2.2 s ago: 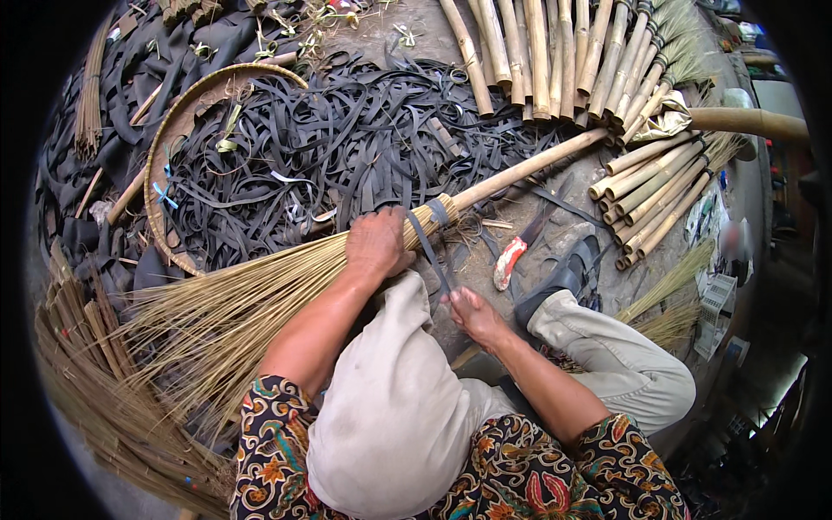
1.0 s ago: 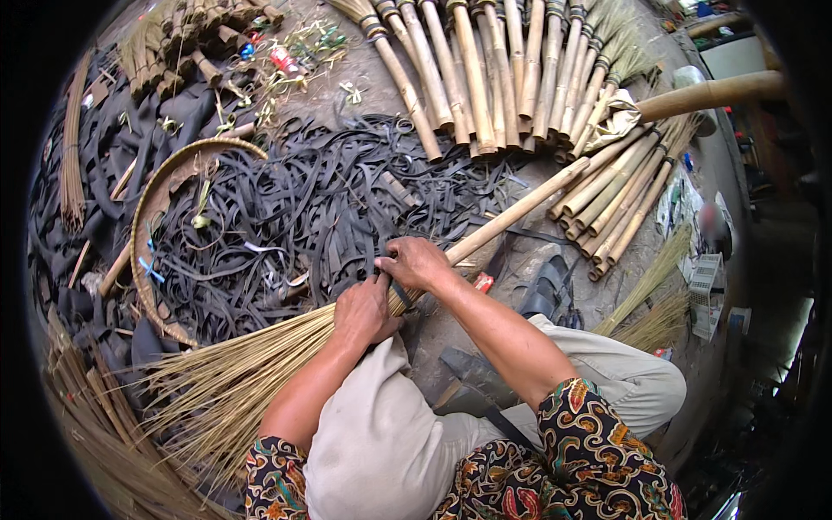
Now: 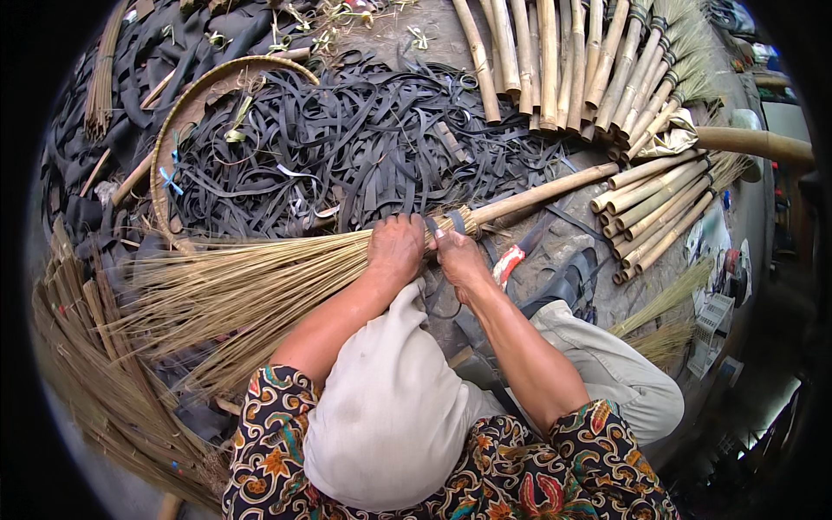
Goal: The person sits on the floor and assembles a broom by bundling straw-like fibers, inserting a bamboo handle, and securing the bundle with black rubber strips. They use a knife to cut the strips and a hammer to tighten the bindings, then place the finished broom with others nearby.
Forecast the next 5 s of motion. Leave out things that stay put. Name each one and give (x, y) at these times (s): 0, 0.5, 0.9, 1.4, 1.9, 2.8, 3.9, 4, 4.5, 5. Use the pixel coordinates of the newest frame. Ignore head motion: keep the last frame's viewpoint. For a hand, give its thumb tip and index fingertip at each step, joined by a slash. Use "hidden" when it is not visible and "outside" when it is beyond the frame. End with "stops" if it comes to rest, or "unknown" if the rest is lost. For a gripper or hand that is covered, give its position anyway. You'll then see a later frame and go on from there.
straw broom with bamboo handle: (406, 239) (408, 234) (419, 253) (411, 234) (415, 250) (419, 249) (406, 246) (408, 243) (405, 235) (403, 244)
black rubber strip: (433, 234) (439, 251) (442, 249) (438, 233) (436, 244) (442, 245) (432, 241) (433, 240) (446, 261) (427, 258)
left hand: (418, 252)/(408, 225) (419, 256)/(407, 225) (439, 257)/(431, 243) (420, 247)/(409, 220) (439, 267)/(427, 241) (437, 275)/(427, 257) (417, 253)/(404, 232) (422, 259)/(404, 231) (428, 257)/(403, 228) (432, 243)/(403, 240)
right hand: (437, 228)/(430, 247) (455, 285)/(449, 303) (451, 253)/(454, 272) (447, 242)/(440, 254) (443, 246)/(448, 264) (446, 254)/(459, 273) (444, 249)/(435, 264) (451, 253)/(439, 267) (483, 320)/(474, 336) (447, 308)/(443, 319)

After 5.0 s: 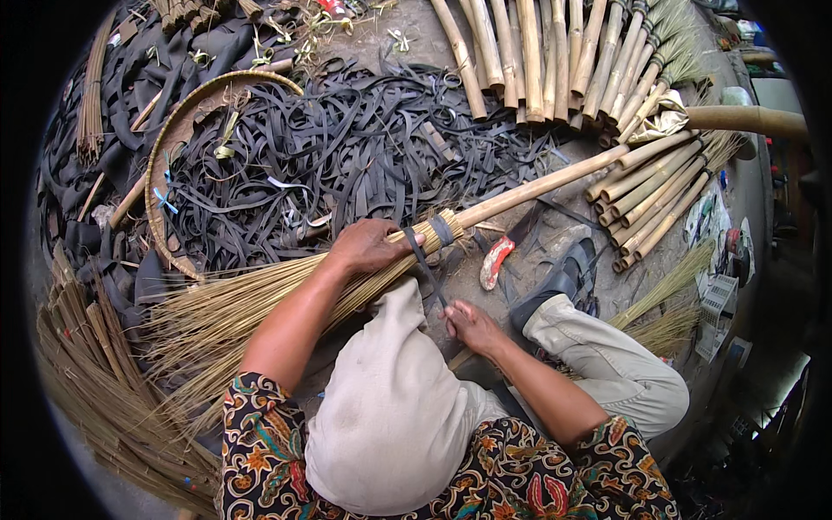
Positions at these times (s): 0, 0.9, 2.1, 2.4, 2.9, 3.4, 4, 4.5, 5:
straw broom with bamboo handle: (397, 247) (400, 252) (385, 235) (388, 237) (284, 183) outside (678, 75) stops
black rubber strip: (422, 260) (418, 242) (427, 236) (418, 242) (315, 213) outside (753, 68) hidden hidden
left hand: (424, 244)/(397, 244) (428, 258)/(402, 244) (423, 246)/(393, 231) (414, 265)/(389, 223) (280, 236)/(304, 175) (470, 429)/(502, 355) (419, 391)/(421, 308) (399, 383)/(413, 293) (335, 274)/(318, 205)
right hand: (446, 308)/(442, 319) (422, 227)/(425, 214) (428, 247)/(435, 244) (439, 256)/(444, 246) (547, 201)/(553, 167) (421, 246)/(427, 241) (729, 117)/(726, 119) (613, 292)/(606, 297) (595, 357)/(590, 364)

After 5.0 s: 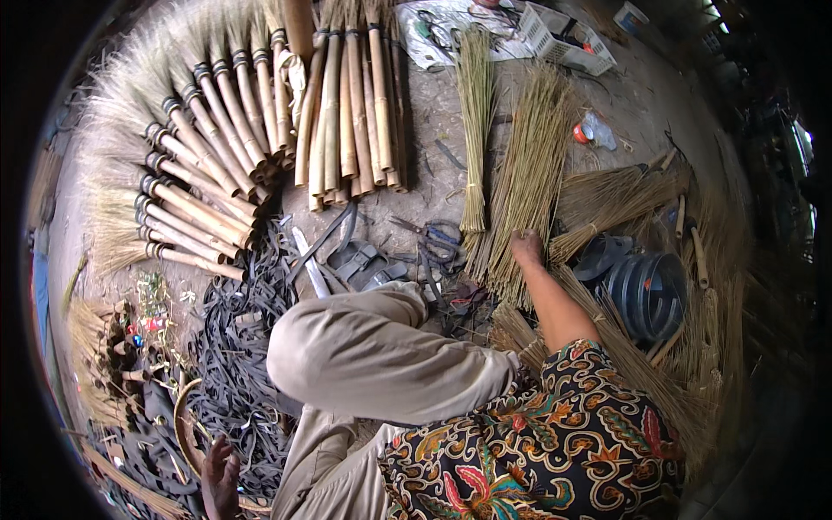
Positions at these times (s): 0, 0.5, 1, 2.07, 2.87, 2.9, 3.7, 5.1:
bundle of green straw fibers: (476, 130) (473, 113) (480, 63) (85, 88) (77, 396) (75, 386) (230, 215) (198, 223)
left hand: (231, 456)/(220, 437) (235, 444)/(226, 435) (231, 413)/(205, 386) (210, 334)/(136, 291) (156, 397)/(163, 404) (155, 380)/(164, 387) (311, 268)/(312, 267) (260, 264)/(256, 273)
right hand: (514, 229)/(525, 233) (458, 200)/(485, 193) (440, 163)/(445, 163) (129, 312)/(131, 282) (276, 186)/(265, 165) (229, 246)/(221, 208) (296, 254)/(299, 263) (481, 187)/(521, 172)

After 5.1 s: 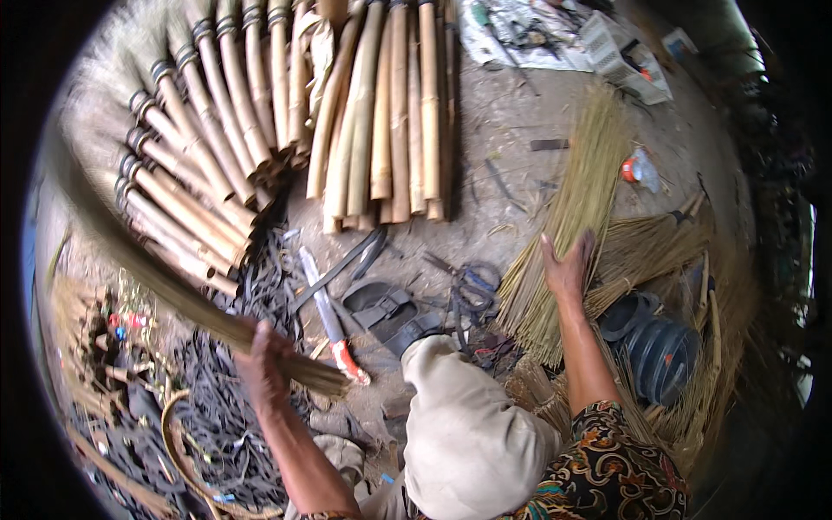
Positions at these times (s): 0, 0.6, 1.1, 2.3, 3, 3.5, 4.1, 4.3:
bundle of green straw fibers: (175, 296) (583, 271) (621, 242) (339, 165) (227, 217) (185, 269) (175, 294) (158, 305)
bamboo handle with thin stick core: hidden hidden hidden (435, 76) (435, 76) (435, 76) (448, 89) (453, 92)
left hand: (262, 318)/(257, 323) (531, 279)/(524, 236) (542, 248)/(540, 220) (402, 189)/(400, 197) (297, 221)/(305, 228) (195, 238)/(210, 251) (204, 268)/(214, 279) (192, 282)/(201, 293)
right hand: (535, 234)/(578, 221) (616, 307)/(599, 220) (564, 206)/(557, 208) (408, 287)/(404, 275) (356, 314)/(360, 297) (406, 186)/(381, 184) (452, 164)/(453, 173) (459, 154)/(452, 167)

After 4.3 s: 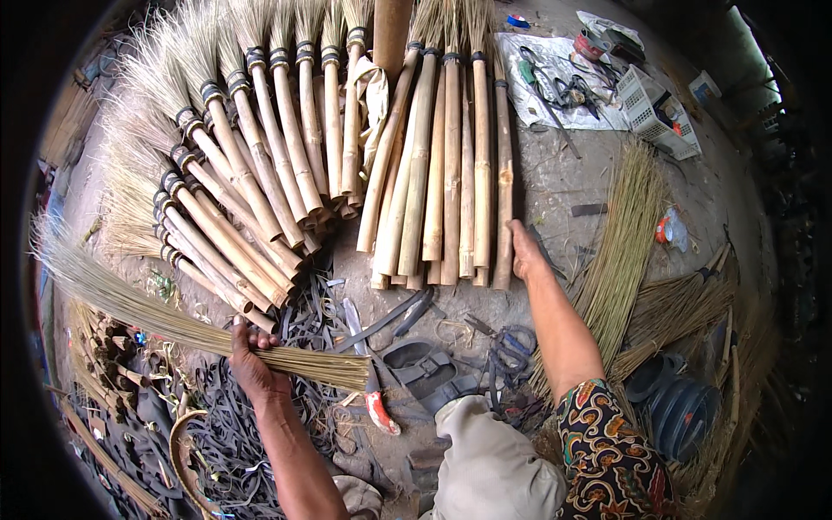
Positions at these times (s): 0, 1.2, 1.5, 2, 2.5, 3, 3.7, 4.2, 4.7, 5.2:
bundle of green straw fibers: (195, 334) outside outside (207, 454) (236, 508) (236, 508) (237, 504) (237, 506) (235, 504) (230, 498)
bamboo handle with thin stick core: (503, 156) (238, 459) (285, 519) (306, 514) (306, 514) (306, 514) (306, 514) (306, 514) hidden hidden
left hand: (233, 319)/(242, 330) outside outside (275, 511)/(287, 495) (245, 518)/(235, 481) (246, 488)/(236, 478) (250, 502)/(234, 476) (249, 512)/(232, 476) (244, 492)/(235, 478) (245, 486)/(241, 475)
right hand: (505, 218)/(496, 229) (334, 424)/(319, 404) (313, 487)/(269, 454) (283, 468)/(276, 460) (288, 477)/(270, 457) (241, 479)/(253, 472) (292, 509)/(285, 490) (292, 508)/(284, 491) (291, 508)/(273, 488) (281, 493)/(269, 474)

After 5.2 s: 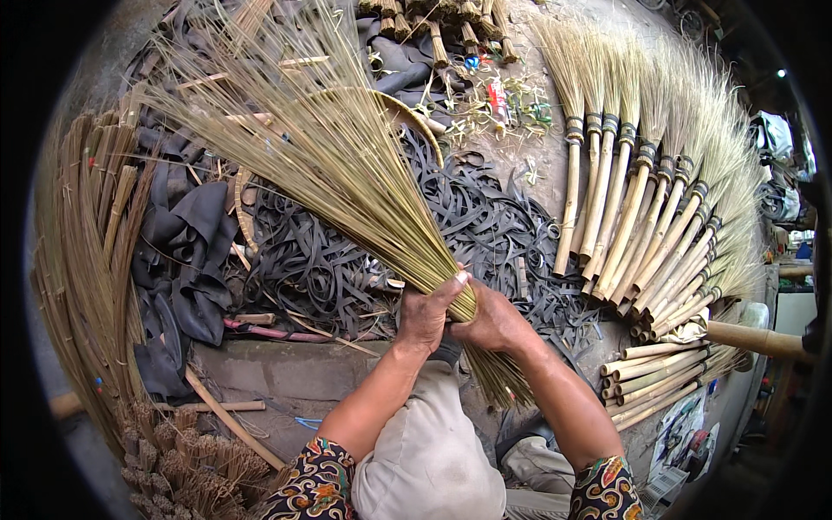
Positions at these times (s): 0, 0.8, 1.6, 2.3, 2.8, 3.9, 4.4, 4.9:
bundle of green straw fibers: (383, 221) (389, 203) (402, 327) (424, 343) (432, 338) (416, 346) (440, 373) (405, 353)
bamboo handle with thin stick core: hidden hidden (634, 381) (594, 321) (592, 314) (592, 317) (654, 375) (606, 349)
black rubber strip: hidden hidden hidden (570, 354) (560, 356) (455, 334) (468, 363) (477, 351)
left hand: (462, 279)/(456, 263) (467, 274)/(461, 259) (426, 365)/(435, 327) (438, 361)/(433, 335) (436, 356)/(433, 329) (450, 349)/(446, 333) (457, 403)/(463, 392) (458, 367)/(457, 358)
right hand: (451, 325)/(455, 298) (447, 317)/(460, 283) (472, 344)/(473, 332) (599, 362)/(596, 360) (584, 391)/(582, 390) (465, 335)/(467, 335) (480, 340)/(481, 330) (478, 330)/(481, 345)

